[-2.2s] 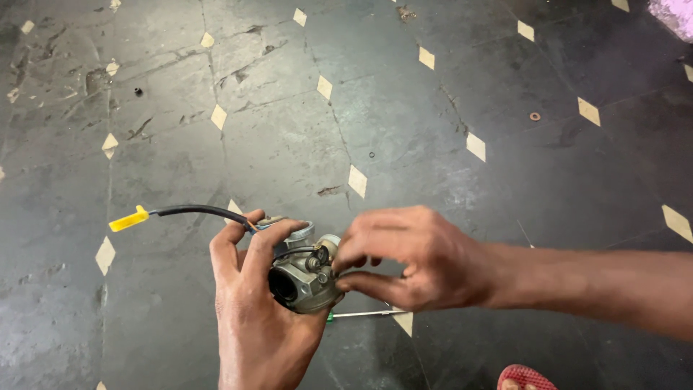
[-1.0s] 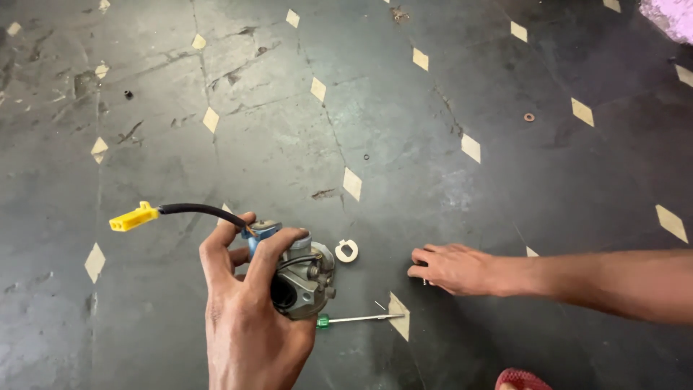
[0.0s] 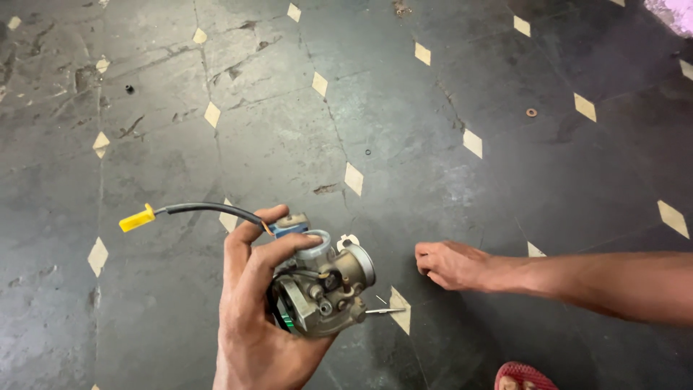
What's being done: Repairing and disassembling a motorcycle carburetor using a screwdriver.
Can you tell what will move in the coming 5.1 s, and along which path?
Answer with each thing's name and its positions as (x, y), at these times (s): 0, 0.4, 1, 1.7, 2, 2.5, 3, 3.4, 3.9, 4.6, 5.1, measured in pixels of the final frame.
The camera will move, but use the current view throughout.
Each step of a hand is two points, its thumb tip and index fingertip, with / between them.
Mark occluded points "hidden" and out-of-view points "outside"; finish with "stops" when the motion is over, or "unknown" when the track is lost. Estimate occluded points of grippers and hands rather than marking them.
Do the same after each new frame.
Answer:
metal carburetor with black cable and yellow connector: (322, 284) (326, 289) (309, 284) (316, 287) (311, 281) (305, 279) (309, 282) (310, 283) (312, 281) (307, 275) (313, 275)
small brass jet screw: (395, 242) (371, 215) (341, 295) (351, 283) (355, 278) (419, 259) (339, 292) hidden hidden hidden hidden
left hand: (358, 302)/(316, 239) (356, 300)/(319, 248) (345, 290)/(307, 239) (352, 296)/(321, 242) (337, 292)/(307, 237) (330, 290)/(299, 235) (339, 289)/(311, 235) (336, 292)/(313, 235) (338, 289)/(311, 234) (316, 287)/(313, 237) (333, 286)/(315, 230)
right hand: (430, 272)/(429, 272) (380, 220)/(380, 210) (365, 307)/(355, 298) (353, 319)/(345, 300) (369, 282)/(362, 271) (398, 257)/(395, 253) (361, 297)/(357, 287) (345, 315)/(338, 302) (355, 308)/(343, 291) (350, 291)/(355, 284) (349, 296)/(348, 283)

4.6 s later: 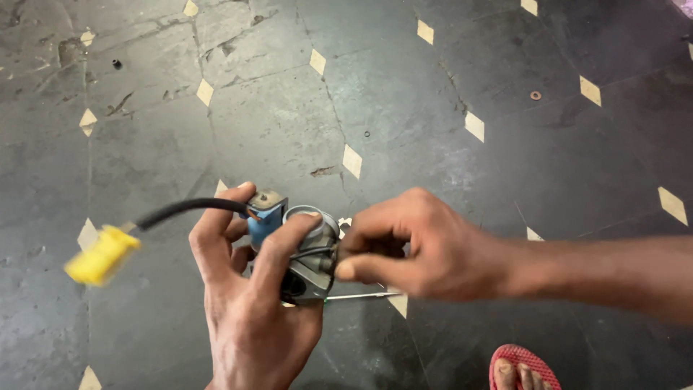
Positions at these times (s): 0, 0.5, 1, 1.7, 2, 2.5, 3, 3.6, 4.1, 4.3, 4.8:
metal carburetor with black cable and yellow connector: (304, 258) (311, 258) (278, 230) (221, 254) (256, 288) (289, 283) (296, 280) (299, 281) (305, 288) (309, 289) (313, 291)
green-handled screwdriver: (338, 298) (338, 298) (338, 298) (338, 298) (322, 290) (419, 59) (422, 112) (400, 133) (390, 127) (381, 129) (362, 143)
left hand: (314, 270)/(312, 218) (331, 269)/(313, 210) (278, 254)/(319, 205) (278, 260)/(198, 194) (306, 302)/(239, 231) (325, 295)/(277, 233) (333, 289)/(295, 229) (337, 287)/(298, 229) (346, 298)/(305, 234) (349, 298)/(304, 233) (351, 304)/(309, 238)
right hand: (350, 274)/(354, 267) (349, 280)/(348, 265) (339, 257)/(344, 268) (377, 305)/(377, 291) (375, 303)/(379, 299) (375, 208)/(355, 199) (355, 241)/(336, 215) (345, 260)/(333, 232) (335, 263)/(330, 231) (329, 255)/(315, 245) (334, 265)/(324, 250)

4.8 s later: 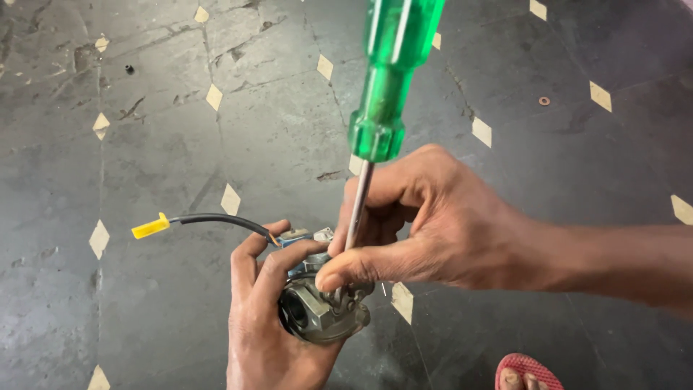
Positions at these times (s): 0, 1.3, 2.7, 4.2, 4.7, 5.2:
metal carburetor with black cable and yellow connector: (319, 300) (325, 294) (324, 288) (285, 225) (296, 49) outside
green-handled screwdriver: (370, 157) (400, 99) (378, 105) (363, 8) hidden outside
left hand: (357, 314)/(316, 247) (366, 316)/(324, 245) (363, 309)/(318, 235) (326, 232)/(280, 165) (349, 101)/outside (337, 6)/outside
right hand: (341, 277)/(331, 261) (354, 221)/(330, 217) (345, 235)/(332, 232) (319, 180)/(295, 178) outside outside

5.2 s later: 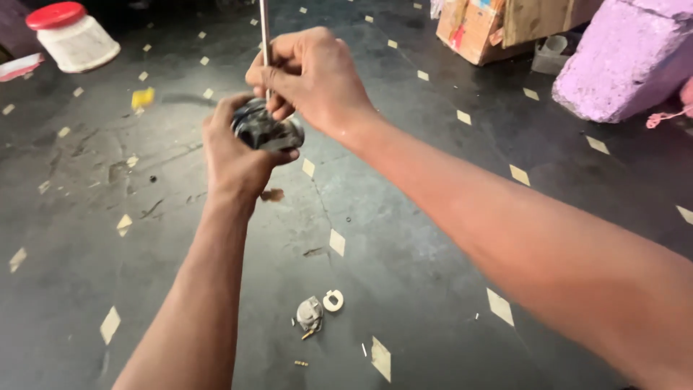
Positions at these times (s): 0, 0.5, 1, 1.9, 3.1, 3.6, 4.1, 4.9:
metal carburetor with black cable and yellow connector: (265, 127) (261, 171) (248, 184) (254, 187) (248, 250) (257, 255) (272, 258) (272, 266)
green-handled screwdriver: (265, 27) (227, 50) (235, 60) (228, 119) (380, 195) (403, 221) (387, 230) (380, 238)
left hand: (296, 160)/(255, 105) (285, 198)/(250, 145) (275, 208)/(240, 153) (284, 212)/(246, 150) (268, 271)/(252, 213) (277, 280)/(265, 220) (289, 289)/(285, 223) (288, 297)/(288, 229)
right hand: (253, 74)/(257, 82) (237, 130)/(239, 130) (224, 144)/(248, 145) (221, 83)/(198, 48) (425, 212)/(382, 161) (439, 211)/(424, 206) (418, 213)/(408, 216) (413, 233)/(400, 227)

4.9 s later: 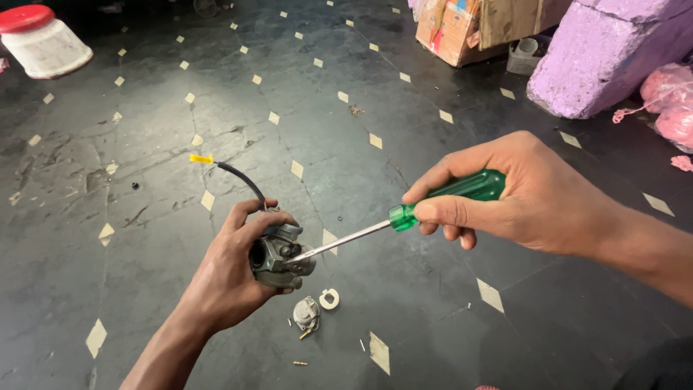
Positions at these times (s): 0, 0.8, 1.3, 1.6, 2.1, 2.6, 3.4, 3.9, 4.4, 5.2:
metal carburetor with black cable and yellow connector: (279, 257) (284, 258) (275, 261) (269, 264) (270, 265) (273, 263) (271, 265) (266, 271) (266, 273) (265, 277)
green-handled screwdriver: (393, 221) (403, 227) (402, 238) (395, 243) (403, 253) (398, 231) (398, 230) (402, 239) (401, 253) (400, 258)
left hand: (296, 286)/(294, 219) (303, 291)/(301, 220) (290, 294)/(293, 225) (285, 295)/(290, 226) (282, 288)/(290, 229) (291, 289)/(294, 229) (282, 294)/(291, 228) (280, 300)/(291, 234) (277, 302)/(290, 237) (272, 300)/(286, 246)
right hand: (426, 213)/(411, 209) (426, 231)/(419, 211) (443, 242)/(415, 226) (434, 258)/(430, 227) (427, 231)/(419, 234) (429, 243)/(412, 213) (431, 242)/(415, 217) (439, 250)/(422, 223) (431, 266)/(421, 240) (425, 273)/(394, 244)

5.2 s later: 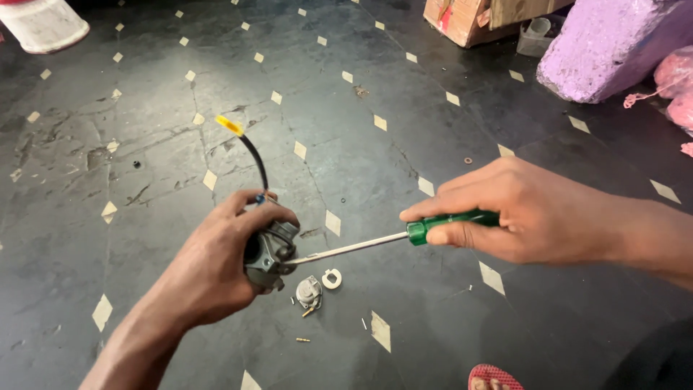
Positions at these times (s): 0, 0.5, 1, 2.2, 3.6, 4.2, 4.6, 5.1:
metal carburetor with black cable and yellow connector: (270, 252) (263, 262) (244, 219) (243, 223) (247, 230) stops
green-handled screwdriver: (408, 234) (404, 252) (411, 194) (396, 209) (393, 203) (392, 206) (387, 217) (393, 217)
left hand: (277, 276)/(291, 222) (253, 286)/(286, 237) (271, 253)/(255, 185) (271, 258)/(253, 190) (273, 266)/(257, 198) stops
right hand: (434, 248)/(402, 220) (424, 260)/(401, 245) (437, 210)/(413, 178) (417, 228)/(396, 195) (434, 212)/(412, 186) (433, 212)/(407, 193) (423, 236)/(410, 207) (426, 228)/(424, 201)

